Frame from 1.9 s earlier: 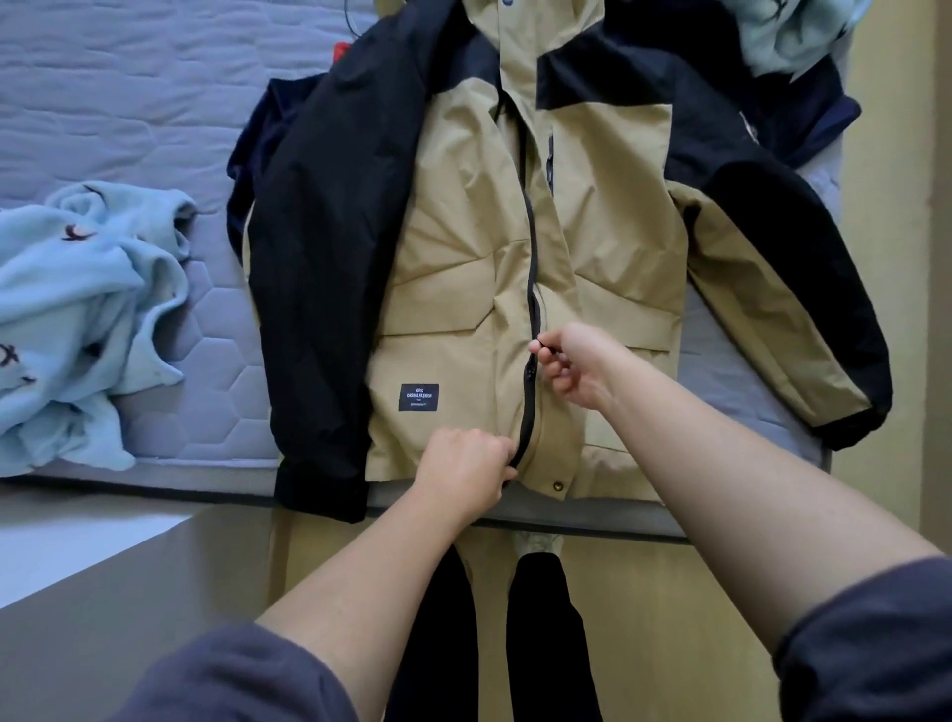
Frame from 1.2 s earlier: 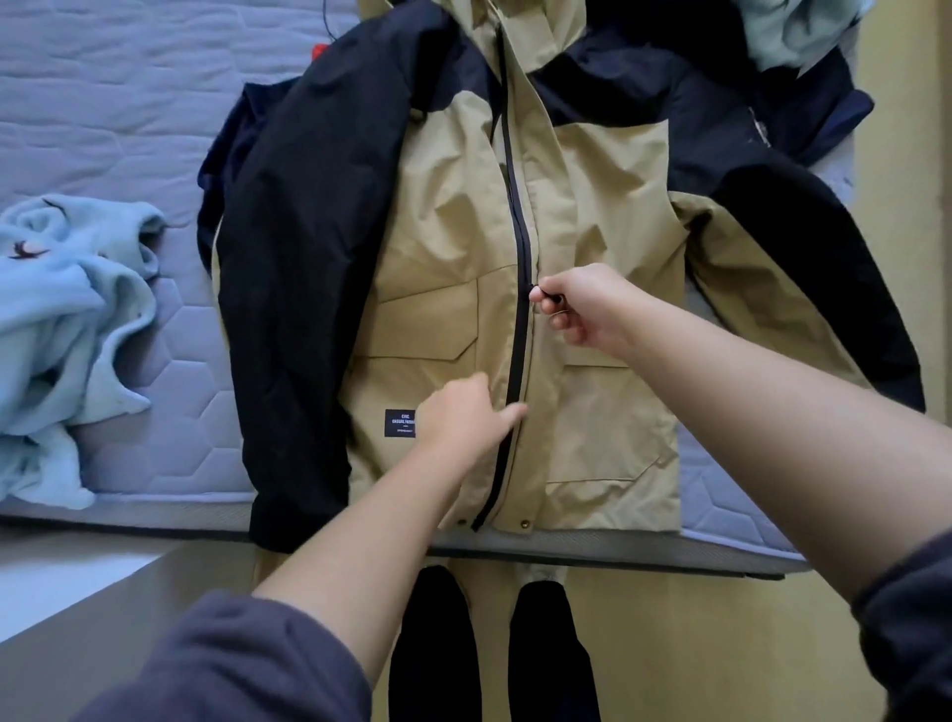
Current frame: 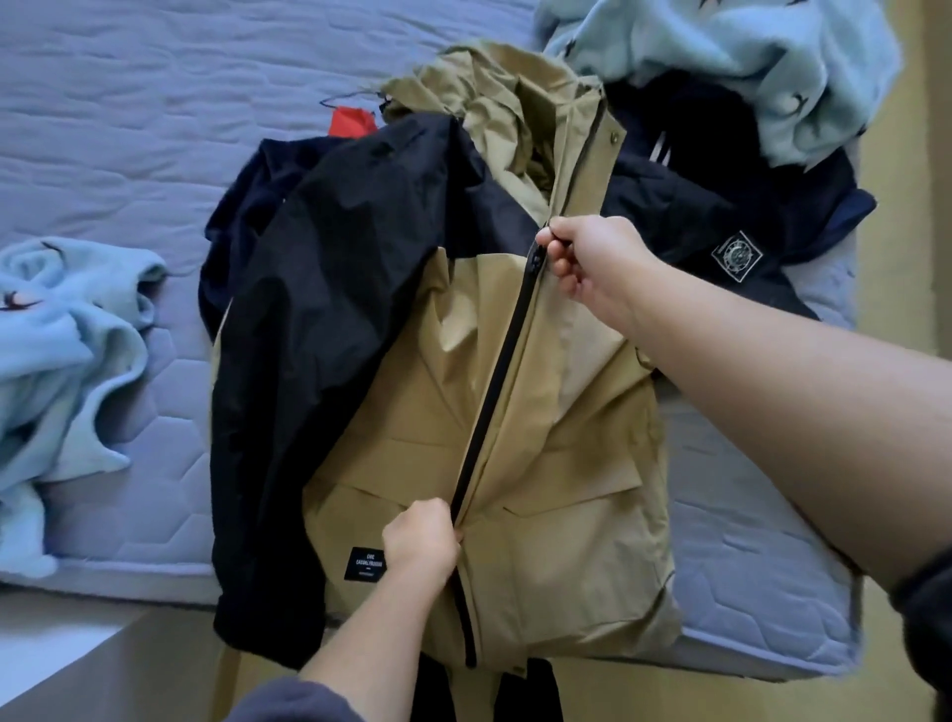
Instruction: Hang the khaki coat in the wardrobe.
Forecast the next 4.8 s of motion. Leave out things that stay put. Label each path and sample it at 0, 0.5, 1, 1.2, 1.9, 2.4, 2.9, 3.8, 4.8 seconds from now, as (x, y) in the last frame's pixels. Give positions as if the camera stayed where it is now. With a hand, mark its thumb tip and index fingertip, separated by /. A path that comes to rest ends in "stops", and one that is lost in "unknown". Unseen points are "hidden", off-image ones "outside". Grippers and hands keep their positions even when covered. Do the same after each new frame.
khaki and black coat: (483, 372) (521, 385) (541, 401) (531, 413) (588, 555) outside hidden hidden hidden
left hand: (450, 521)/(442, 526) (532, 338)/(507, 344) (524, 392)/(513, 392) (498, 261)/(498, 266) (593, 393)/(576, 403) unknown
right hand: (554, 234)/(537, 241) (561, 225)/(546, 238) (583, 217)/(567, 237) (639, 250)/(619, 281) (695, 505)/(689, 590) unknown

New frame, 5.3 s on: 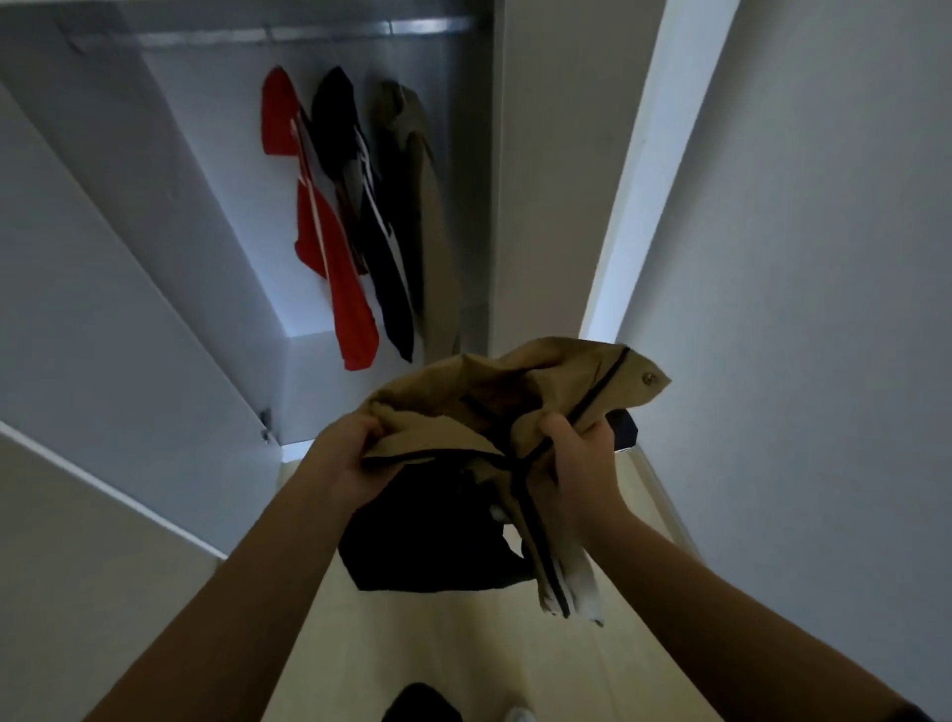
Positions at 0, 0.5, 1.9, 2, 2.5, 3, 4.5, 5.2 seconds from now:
khaki and black coat: (483, 476) (315, 389) (175, 223) (173, 224) (172, 235) (154, 239) (180, 326) (242, 333)
pale pink wire hanger: hidden hidden (125, 98) (125, 98) (130, 103) (133, 111) (264, 229) (274, 91)
left hand: (390, 436)/(409, 407) (243, 294)/(266, 295) (95, 196)/(97, 178) (92, 199)/(94, 180) (91, 203)/(92, 185) (69, 204)/(69, 186) (88, 229)/(105, 221) (172, 216)/(177, 215)
right hand: (538, 416)/(541, 413) (429, 326)/(427, 319) (133, 152)/(133, 164) (124, 153)/(117, 159) (118, 146)/(118, 156) (121, 146)/(134, 159) (261, 187)/(264, 209) (295, 77)/(272, 82)

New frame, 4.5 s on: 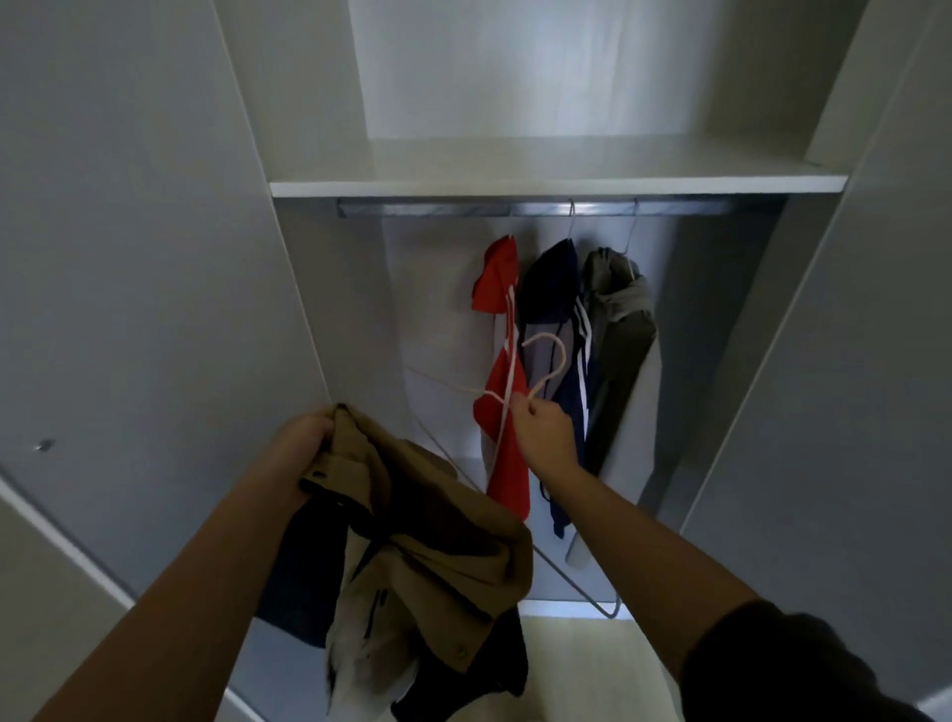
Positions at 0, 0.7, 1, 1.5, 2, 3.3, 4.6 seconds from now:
khaki and black coat: (402, 581) (476, 610) (497, 583) (459, 547) (446, 563) (483, 592) (584, 524)
pale pink wire hanger: (509, 447) (637, 351) (588, 372) (524, 469) (510, 497) (523, 479) (676, 370)
left hand: (336, 436)/(356, 432) (425, 433)/(437, 442) (445, 397)/(456, 409) (372, 346)/(390, 363) (383, 335)/(355, 373) (414, 363)/(386, 405) (453, 353)/(465, 376)
right hand: (516, 397)/(521, 431) (694, 353)/(686, 372) (637, 377)/(633, 406) (574, 497)/(572, 539) (557, 524)/(535, 536) (553, 488)/(541, 518) (728, 383)/(691, 385)

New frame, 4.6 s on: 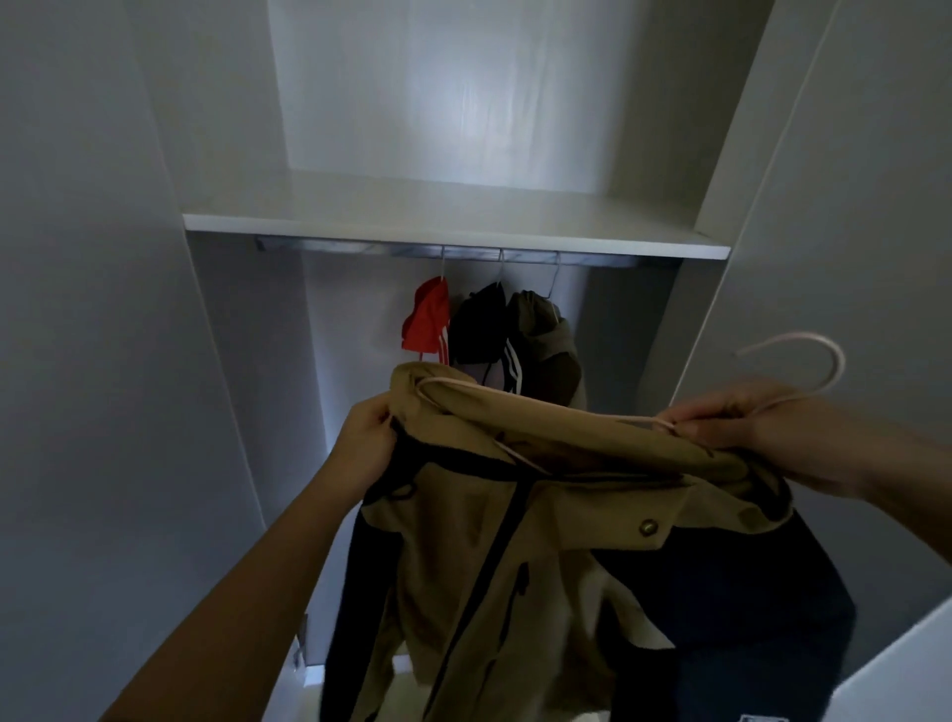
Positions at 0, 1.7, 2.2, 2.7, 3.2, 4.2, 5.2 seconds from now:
khaki and black coat: (550, 581) (647, 596) (658, 595) (669, 589) (657, 587) (541, 562) (573, 567)
pale pink wire hanger: (625, 421) (620, 366) (640, 344) (642, 333) (651, 340) (615, 470) (585, 422)
left hand: (401, 405)/(416, 429) (577, 562)/(568, 541) (591, 592)/(618, 574) (628, 552)/(638, 568) (590, 601)/(594, 601) (446, 331)/(458, 342) (485, 454)/(473, 482)
right hand: (673, 435)/(645, 439) (666, 347)/(654, 369) (689, 328)/(675, 348) (695, 319)/(683, 339) (703, 323)/(690, 342) (655, 478)/(660, 505) (560, 405)/(565, 426)

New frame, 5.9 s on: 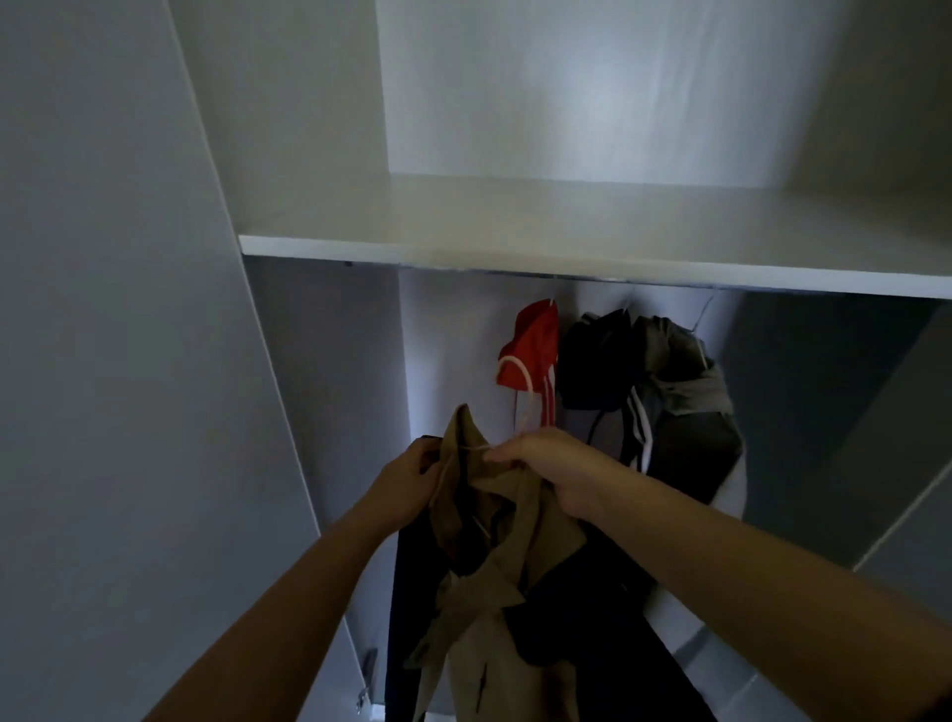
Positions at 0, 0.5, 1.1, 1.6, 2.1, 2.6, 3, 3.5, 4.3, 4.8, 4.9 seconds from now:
khaki and black coat: (521, 610) (451, 462) (466, 410) (491, 421) (493, 438) (517, 445) (521, 454) (508, 463) (511, 436) (502, 415) (502, 413)
pale pink wire hanger: (506, 454) (434, 326) (436, 301) (458, 312) (483, 310) stops
left hand: (453, 452)/(452, 443) (420, 365)/(423, 366) (432, 342)/(432, 340) (455, 398)/(458, 397) (477, 412)/(476, 409) (479, 417)/(480, 417) (465, 444)/(463, 456) (445, 463)/(449, 452) (465, 456)/(469, 455) (505, 352)/(494, 355) (507, 357)/(489, 362)
right hand: (482, 459)/(484, 466) (451, 351)/(441, 348) (455, 300)/(445, 300) (473, 315)/(473, 317) (478, 381)/(487, 382) (514, 393)/(508, 395) (484, 409)/(483, 411) (439, 427)/(451, 440) (470, 350)/(472, 347) (518, 318)/(513, 326) (511, 312)/(511, 336)

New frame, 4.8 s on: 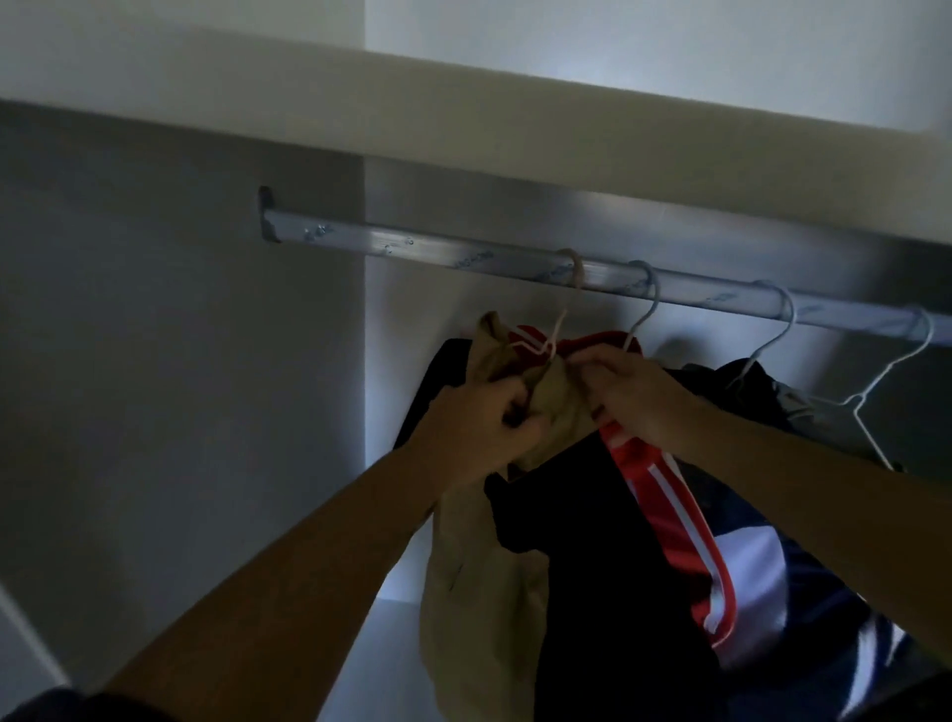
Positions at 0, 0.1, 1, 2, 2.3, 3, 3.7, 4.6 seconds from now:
khaki and black coat: (535, 543) (537, 539) (504, 554) (528, 559) (536, 557) (519, 544) (525, 620) (553, 678)
left hand: (547, 421)/(525, 425) (553, 433)/(518, 438) (528, 419)/(533, 423) (559, 379)/(546, 396) (600, 396)/(585, 422) (474, 371)/(465, 389) (550, 429)/(532, 420) (567, 394)/(533, 369)
right hand: (573, 360)/(558, 372) (558, 349)/(554, 390) (561, 373)/(549, 375) (555, 353)/(567, 349) (551, 347)/(569, 360) (589, 355)/(579, 359) (550, 489)/(558, 453) (614, 693)/outside

